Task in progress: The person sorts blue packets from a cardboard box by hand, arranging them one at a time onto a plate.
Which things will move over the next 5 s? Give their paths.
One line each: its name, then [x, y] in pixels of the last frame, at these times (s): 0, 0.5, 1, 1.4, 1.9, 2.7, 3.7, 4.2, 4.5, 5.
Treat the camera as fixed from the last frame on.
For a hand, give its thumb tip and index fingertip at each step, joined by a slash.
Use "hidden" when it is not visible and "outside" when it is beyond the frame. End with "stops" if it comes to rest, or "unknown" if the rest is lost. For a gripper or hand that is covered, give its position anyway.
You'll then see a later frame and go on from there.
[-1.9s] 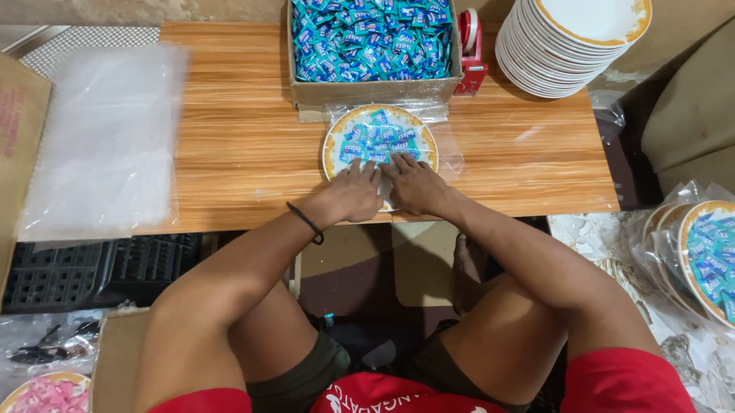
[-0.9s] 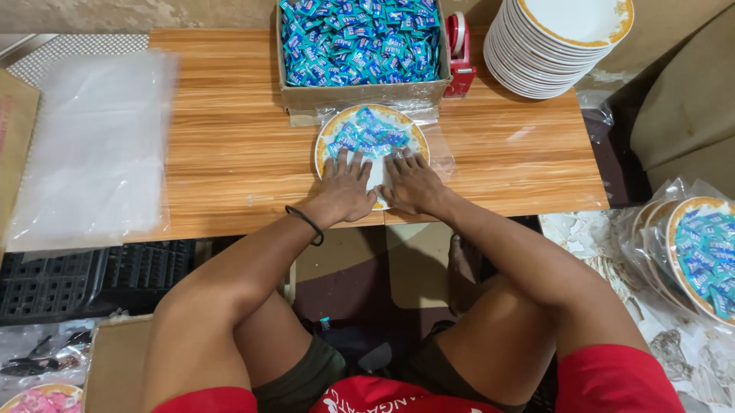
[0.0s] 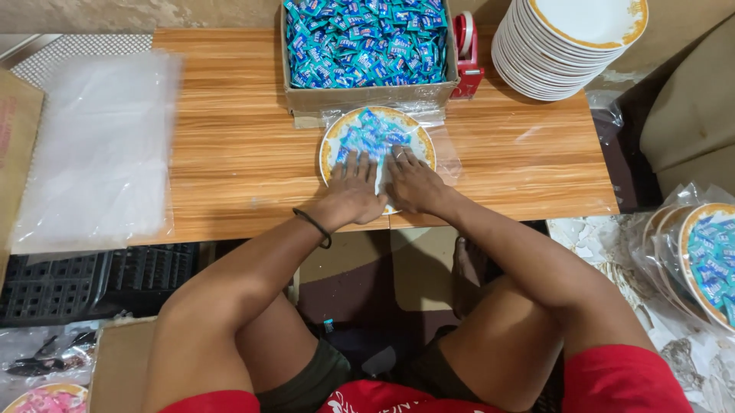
blue candy packet: hidden hidden hidden hidden [321, 33] [354, 167] [358, 178] [362, 186] [364, 188] [368, 192]
blue candy packet: hidden hidden hidden [395, 48] [412, 47] [412, 176] [390, 174] [395, 171] stops
left hand: [380, 193]/[371, 165] [361, 132]/[357, 135] [343, 75]/[328, 48] [328, 69]/[338, 62] [326, 37]/[319, 32] [348, 167]/[351, 162] [344, 175]/[352, 166] [348, 179]/[358, 175] [345, 180]/[355, 178] [349, 188]/[351, 188]
right hand: [386, 189]/[388, 158] [422, 112]/[419, 109] [410, 43]/[413, 20] [394, 56]/[395, 44] [411, 51]/[416, 40] [415, 182]/[415, 179] [391, 199]/[384, 181] [401, 196]/[392, 169] stops

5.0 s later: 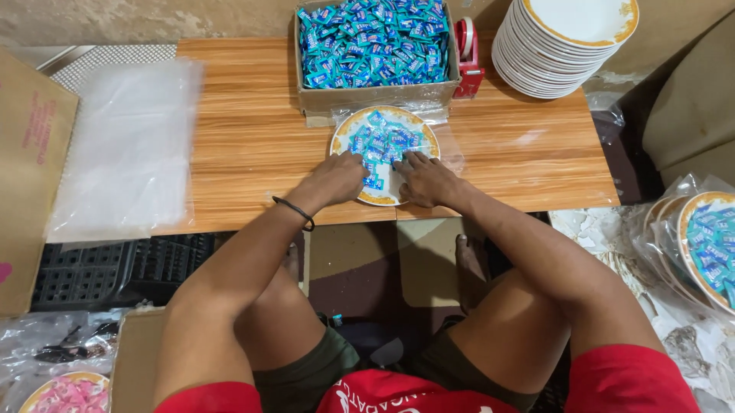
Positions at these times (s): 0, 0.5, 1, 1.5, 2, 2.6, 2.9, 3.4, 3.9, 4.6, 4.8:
blue candy packet: hidden hidden hidden hidden hidden hidden hidden hidden [336, 49] [344, 150] [346, 154]
blue candy packet: hidden hidden hidden hidden hidden hidden hidden [376, 52] [403, 60] [407, 135] [408, 154]
left hand: [356, 178]/[357, 179] [388, 195]/[380, 172] [378, 186]/[371, 162] [379, 187]/[380, 168] [358, 131]/[361, 131] [349, 74]/[345, 70] [357, 69]/[356, 66] [346, 75]/[350, 74] [332, 52]/[329, 49] [341, 155]/[338, 148] [338, 161]/[335, 154]
right hand: [406, 187]/[396, 163] [406, 191]/[395, 164] [402, 190]/[395, 167] [400, 192]/[393, 165] [402, 181]/[404, 176] [395, 47]/[391, 39] [373, 60]/[370, 43] [376, 57]/[370, 53] [404, 53]/[402, 52] [426, 151]/[420, 149] [417, 157]/[410, 154]

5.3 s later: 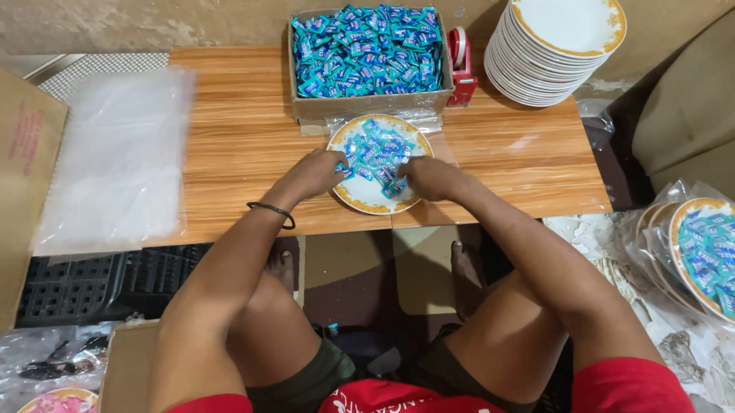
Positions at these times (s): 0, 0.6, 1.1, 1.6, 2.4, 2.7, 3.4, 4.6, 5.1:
blue candy packet: [345, 172] [365, 187] [370, 187] [373, 182] hidden hidden hidden hidden hidden
blue candy packet: hidden hidden hidden hidden hidden hidden hidden [329, 69] [352, 114]
blue candy packet: hidden hidden hidden hidden hidden hidden hidden [404, 82] [413, 158]
left hand: [340, 174]/[344, 168] [353, 185]/[360, 183] [350, 184]/[356, 184] [384, 205]/[379, 185] [378, 191]/[370, 165] [365, 182]/[368, 172] [336, 86]/[341, 76] [328, 69]/[331, 69] [340, 108]/[344, 108]
right hand: [411, 177]/[401, 178] [405, 194]/[394, 178] [402, 195]/[390, 182] [398, 200]/[392, 181] [387, 193]/[388, 168] [393, 179]/[390, 173] [411, 82]/[412, 65] [406, 85]/[397, 78] [419, 157]/[410, 159]

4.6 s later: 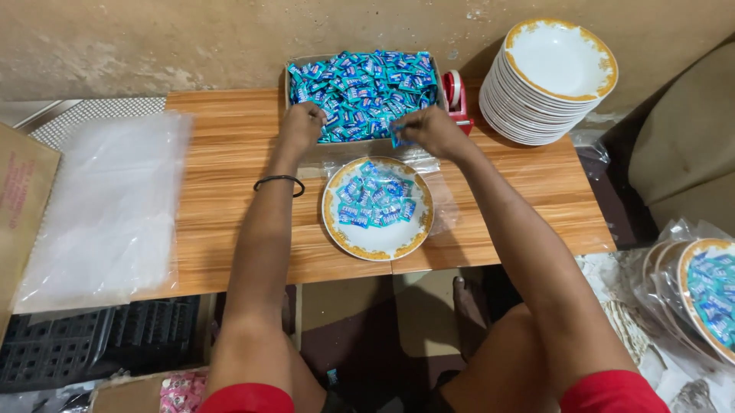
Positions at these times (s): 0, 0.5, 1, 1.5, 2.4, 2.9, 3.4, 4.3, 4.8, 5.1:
blue candy packet: [324, 119] [347, 164] [347, 211] [348, 222] [363, 241] [363, 241] [371, 240] hidden hidden hidden
blue candy packet: [397, 134] [409, 204] [397, 232] [401, 237] [401, 234] [398, 232] [393, 236] hidden hidden hidden
left hand: [323, 120]/[325, 119] [335, 159]/[339, 158] [353, 214]/[351, 214] [345, 217]/[347, 215] [348, 234]/[358, 233] [343, 231]/[353, 233] [364, 242]/[359, 234] [382, 267]/[376, 254] [376, 248]/[367, 223] [375, 249]/[367, 223]
right hand: [400, 138]/[391, 131] [415, 204]/[406, 205] [415, 228]/[402, 221] [413, 228]/[399, 220] [412, 228]/[404, 225] [411, 231]/[406, 228] [407, 243]/[404, 236] [391, 264]/[394, 247] [398, 245]/[387, 220] [397, 243]/[388, 218]

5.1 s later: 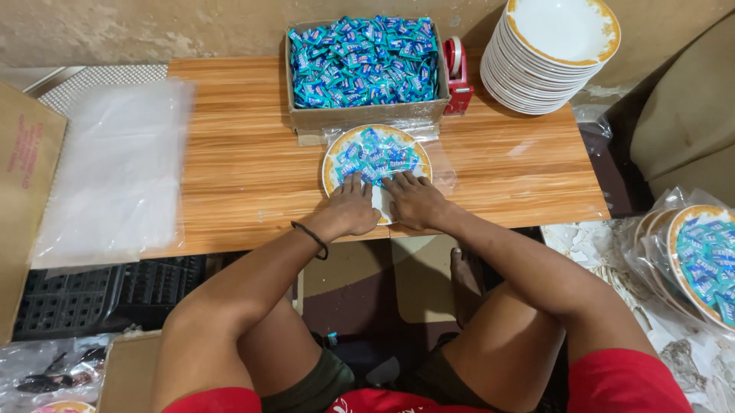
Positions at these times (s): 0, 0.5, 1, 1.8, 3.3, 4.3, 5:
blue candy packet: hidden hidden hidden hidden [343, 178] [353, 196] [357, 195]
blue candy packet: hidden hidden hidden hidden [411, 175] [392, 200] [381, 195]
left hand: [374, 209]/[366, 186] [375, 208]/[367, 180] [373, 207]/[369, 194] [348, 102]/[339, 72] [333, 181]/[344, 175] [342, 193]/[352, 188] [343, 193]/[353, 191]
right hand: [395, 204]/[387, 181] [387, 204]/[385, 179] [399, 187]/[399, 190] [401, 81]/[389, 69] [419, 178]/[418, 170] [405, 199]/[396, 192] [396, 198]/[391, 186]

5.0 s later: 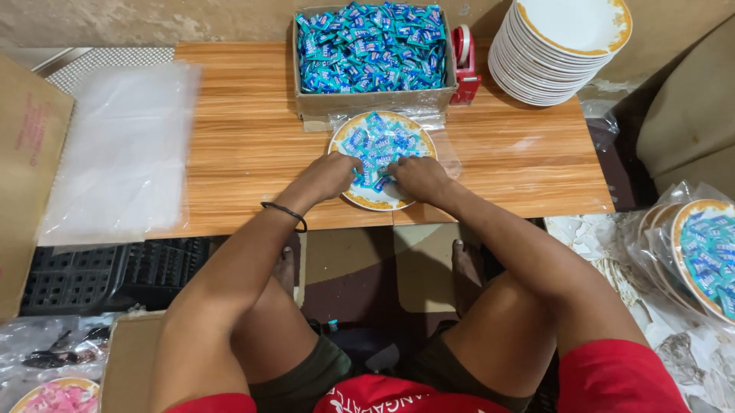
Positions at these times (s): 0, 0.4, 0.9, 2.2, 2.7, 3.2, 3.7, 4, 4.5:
left hand: [348, 175]/[358, 174] [346, 182]/[359, 180] [350, 185]/[367, 172] [386, 206]/[376, 179] [388, 188]/[363, 164] [379, 172]/[375, 168] [341, 73]/[331, 58] [336, 80]/[339, 69] [329, 63]/[336, 55]
right hand: [400, 183]/[395, 171] [401, 185]/[402, 184] [406, 186]/[405, 183] [401, 196]/[390, 173] [398, 192]/[391, 167] [405, 152]/[405, 156] [395, 75]/[392, 62] [383, 79]/[386, 67] [402, 66]/[398, 55]

